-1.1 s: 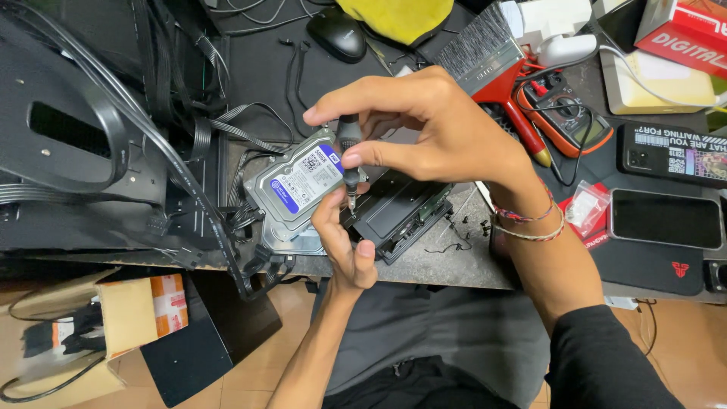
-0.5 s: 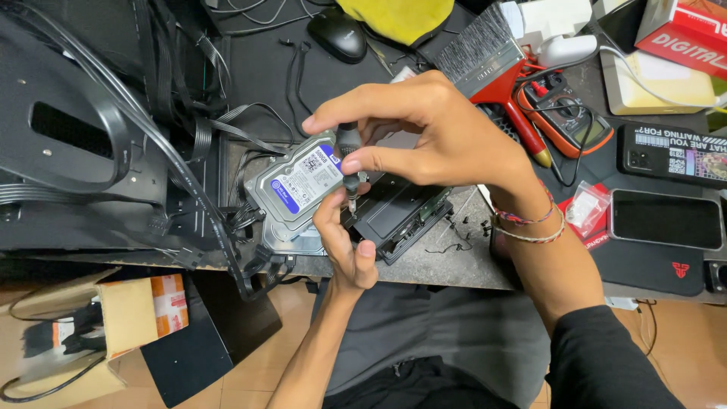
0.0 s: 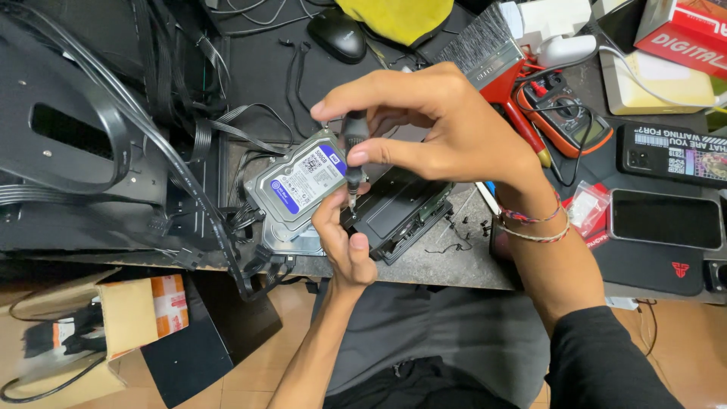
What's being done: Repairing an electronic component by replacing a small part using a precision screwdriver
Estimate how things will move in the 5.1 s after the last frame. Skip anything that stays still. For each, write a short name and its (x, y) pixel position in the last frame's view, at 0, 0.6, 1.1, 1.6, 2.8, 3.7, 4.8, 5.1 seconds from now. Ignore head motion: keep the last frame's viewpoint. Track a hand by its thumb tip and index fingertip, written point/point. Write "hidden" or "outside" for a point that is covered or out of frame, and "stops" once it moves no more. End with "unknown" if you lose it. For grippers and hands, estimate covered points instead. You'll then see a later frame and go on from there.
gray precision screwdriver: (354, 159) (354, 158) (354, 158) (357, 158) (355, 165) (349, 170) (611, 242) (640, 259)
left hand: (361, 235)/(343, 193) (345, 222)/(353, 213) (344, 222)/(353, 214) (344, 223)/(353, 215) (367, 244)/(340, 192) (367, 245)/(340, 190) (530, 273)/(506, 231) (573, 260)/(573, 255)
right hand: (345, 159)/(324, 115) (353, 156)/(344, 118) (350, 155)/(342, 117) (347, 173)/(349, 121) (344, 172)/(328, 133) (335, 176)/(310, 128) (643, 243)/(678, 240) (670, 263)/(701, 262)

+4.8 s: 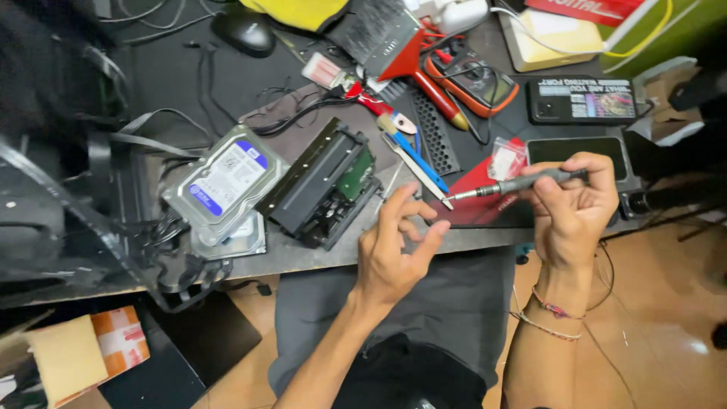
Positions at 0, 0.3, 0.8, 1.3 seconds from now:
gray precision screwdriver: (517, 184) (548, 196) (539, 185) (505, 193)
left hand: (443, 226)/(412, 189) (482, 206)/(481, 201) (488, 168)/(487, 166) (490, 207)/(482, 215)
right hand: (541, 179)/(572, 170) (572, 195)/(598, 189) (538, 192)/(568, 209) (514, 198)/(516, 205)

